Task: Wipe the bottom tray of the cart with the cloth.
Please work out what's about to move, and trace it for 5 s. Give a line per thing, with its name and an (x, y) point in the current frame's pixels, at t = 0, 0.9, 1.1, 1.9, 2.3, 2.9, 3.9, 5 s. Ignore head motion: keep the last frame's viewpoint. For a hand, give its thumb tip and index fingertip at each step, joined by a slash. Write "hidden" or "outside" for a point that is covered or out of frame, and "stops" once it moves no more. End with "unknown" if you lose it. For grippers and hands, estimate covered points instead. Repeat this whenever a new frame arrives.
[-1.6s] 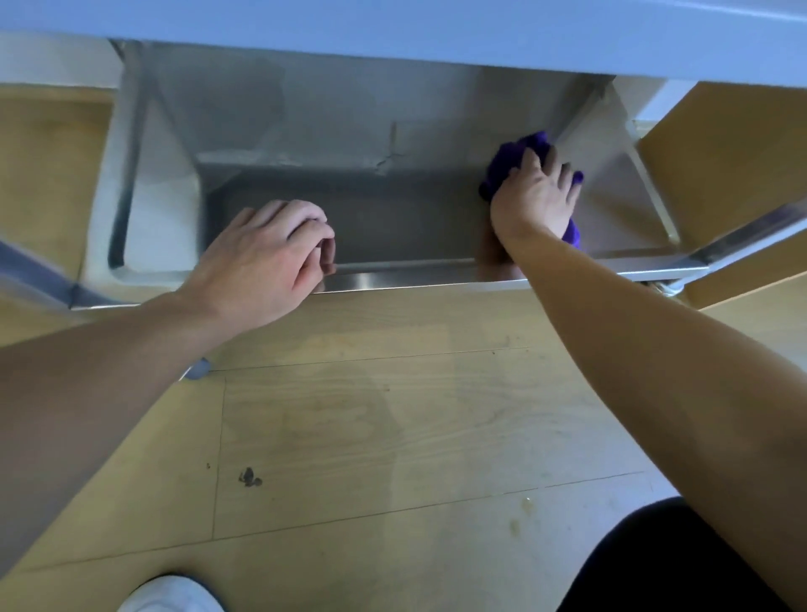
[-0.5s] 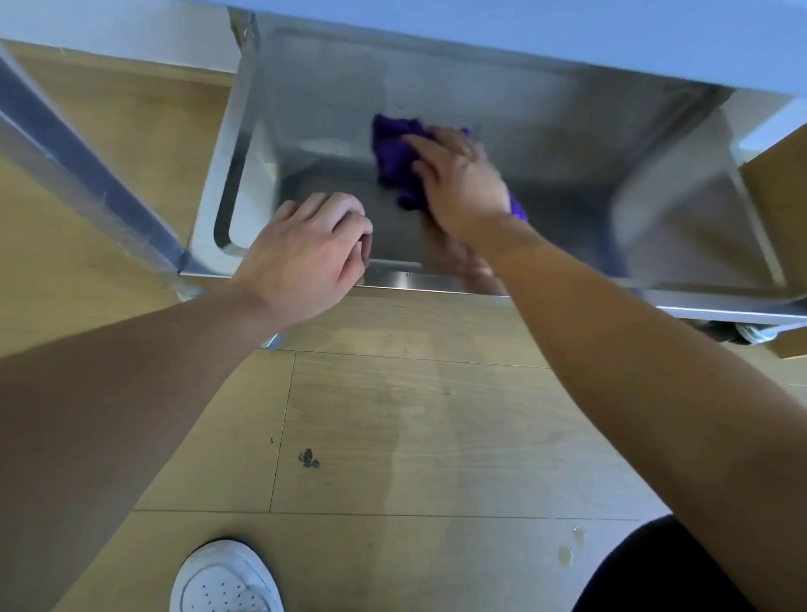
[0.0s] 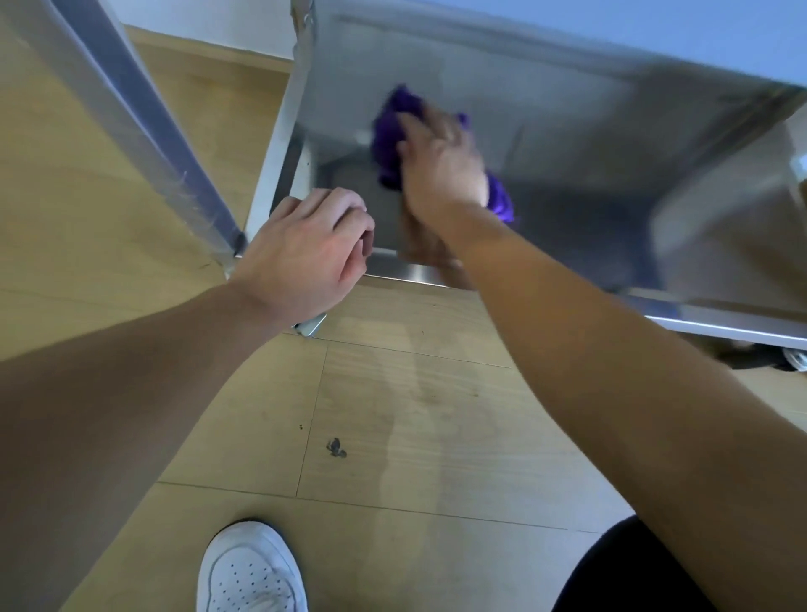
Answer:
purple cloth: (422, 151) (450, 144) (468, 145) (338, 184) (343, 215) (445, 218) (635, 242) (386, 180)
left hand: (352, 239)/(357, 238) (347, 246)/(354, 242) (310, 266)/(325, 259) (297, 308)/(316, 269) (286, 307)/(308, 260) (418, 274)/(419, 275) (598, 305)/(607, 285) (348, 254)/(353, 228)
right hand: (413, 142)/(407, 117) (451, 139)/(443, 112) (459, 138)/(459, 110) (326, 183)/(310, 150) (341, 229)/(320, 202) (448, 231)/(427, 205) (635, 248)/(625, 220) (385, 180)/(370, 154)

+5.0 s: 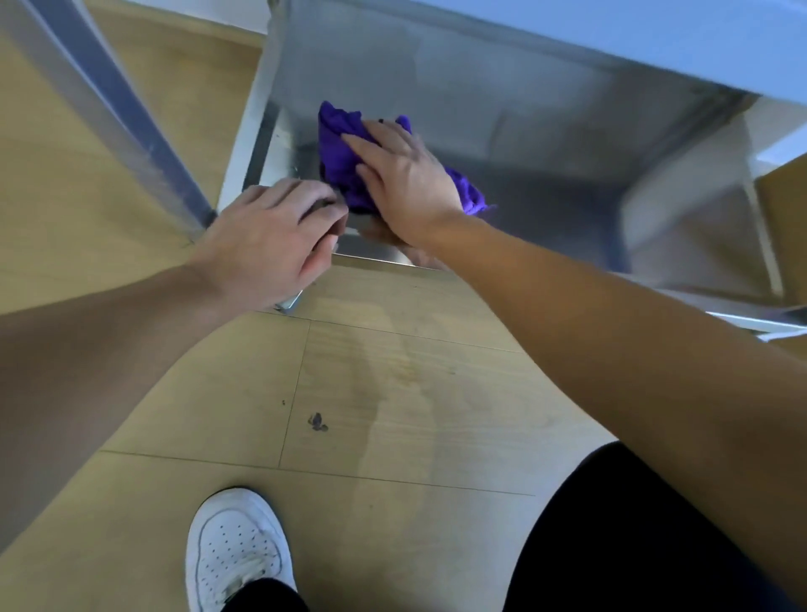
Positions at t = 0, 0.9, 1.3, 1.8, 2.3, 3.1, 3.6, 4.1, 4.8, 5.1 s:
purple cloth: (368, 162) (490, 165) (680, 236) (743, 219) (711, 169) (731, 145) (737, 140) (596, 127) (626, 174) (612, 160)
left hand: (329, 233)/(335, 208) (430, 221)/(427, 204) (616, 268)/(612, 242) (624, 263)/(629, 240) (608, 247)/(612, 226) (608, 253)/(615, 233) (611, 258)/(619, 237) (609, 253)/(619, 235) (571, 246)/(575, 239) (454, 236)/(464, 210)
right hand: (366, 162)/(352, 136) (491, 165)/(485, 139) (686, 235)/(687, 210) (746, 217)/(754, 196) (715, 169)/(718, 150) (718, 153)/(733, 127) (742, 149)/(744, 128) (609, 132)/(592, 111) (635, 174)/(624, 152) (618, 160)/(611, 138)

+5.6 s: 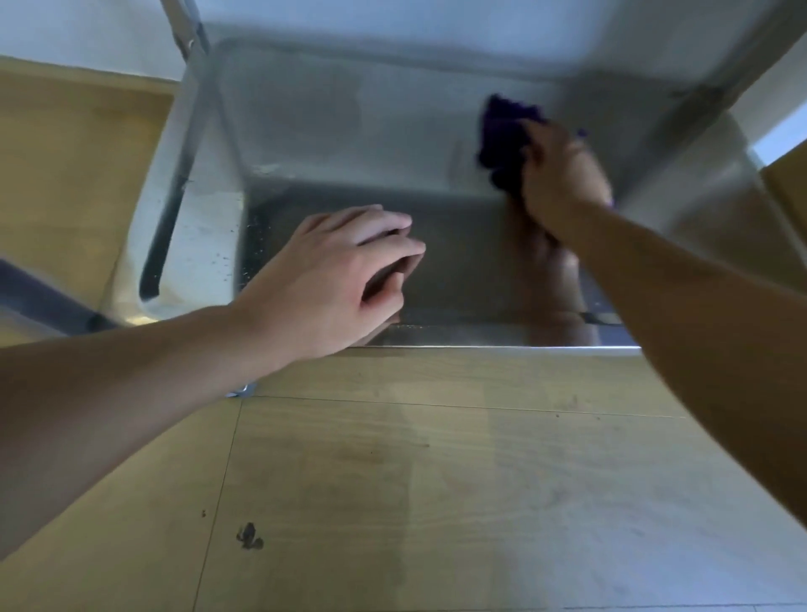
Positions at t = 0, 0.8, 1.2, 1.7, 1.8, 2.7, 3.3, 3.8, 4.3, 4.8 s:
purple cloth: (520, 146) (538, 114) (442, 92) (361, 92) (391, 92) (379, 129) (465, 210) (278, 220) (233, 230) (296, 259)
left hand: (397, 278)/(415, 246) (403, 271)/(422, 249) (407, 269)/(426, 246) (414, 268)/(432, 242) (416, 265)/(437, 240) (418, 264)/(435, 244) (382, 276)/(390, 276) (224, 340)/(253, 314) (177, 367)/(200, 316) (256, 351)/(264, 335)
right hand: (530, 154)/(498, 134) (518, 129)/(520, 119) (449, 84)/(434, 75) (366, 86)/(348, 70) (404, 86)/(383, 71) (392, 129)/(373, 109) (470, 211)/(454, 184) (280, 229)/(259, 199) (214, 234)/(204, 195) (287, 275)/(274, 244)

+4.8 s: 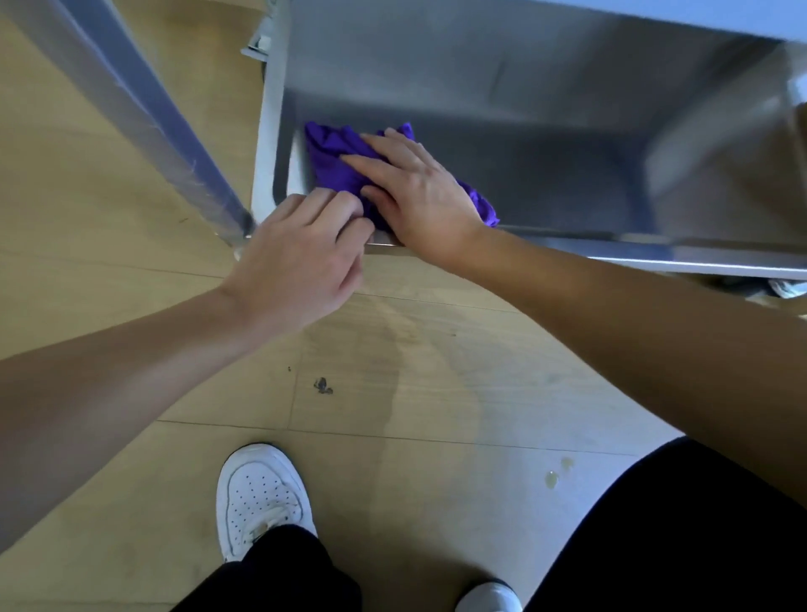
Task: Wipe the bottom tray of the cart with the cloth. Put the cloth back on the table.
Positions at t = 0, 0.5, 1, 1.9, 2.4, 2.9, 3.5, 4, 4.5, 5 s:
purple cloth: (372, 173) (562, 188) (747, 199) (622, 215) (605, 218) (599, 221) (599, 208) (570, 198) (579, 232) hidden
left hand: (354, 237)/(353, 229) (551, 247)/(536, 238) (605, 245)/(595, 228) (617, 195)/(603, 174) (566, 174)/(594, 139) (577, 245)/(581, 172) (579, 178)/(560, 153) (527, 175)/(511, 160) (564, 251)/(550, 255) unknown
right hand: (368, 184)/(353, 159) (568, 197)/(553, 175) (759, 207)/(755, 184) (638, 205)/(657, 197) (652, 189)/(661, 166) (635, 222)/(643, 186) (639, 191)/(662, 174) (547, 214)/(577, 165) (575, 257)/(599, 215) unknown

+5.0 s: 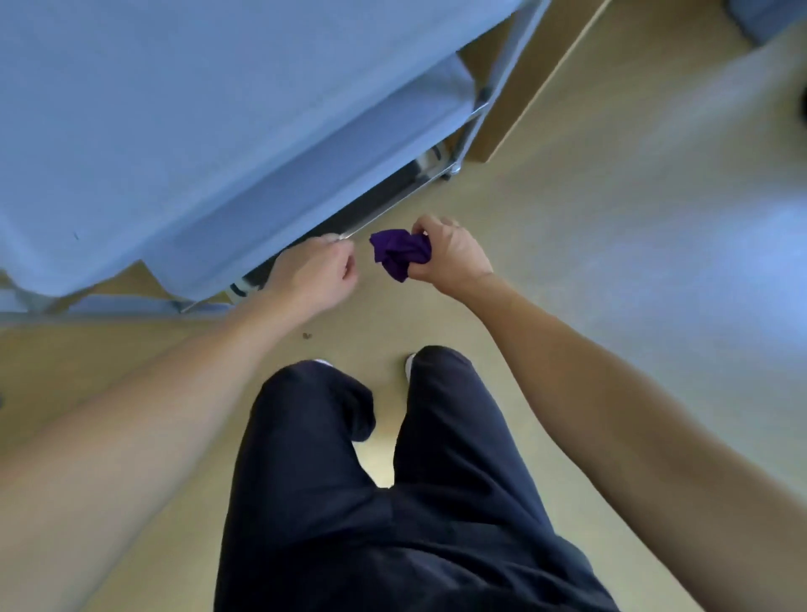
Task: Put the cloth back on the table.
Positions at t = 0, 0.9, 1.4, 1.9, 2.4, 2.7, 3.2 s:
purple cloth: (403, 252) outside outside outside outside outside outside
left hand: (352, 260)/(349, 266) outside outside outside outside outside outside
right hand: (407, 268)/(416, 238) outside outside outside outside outside outside

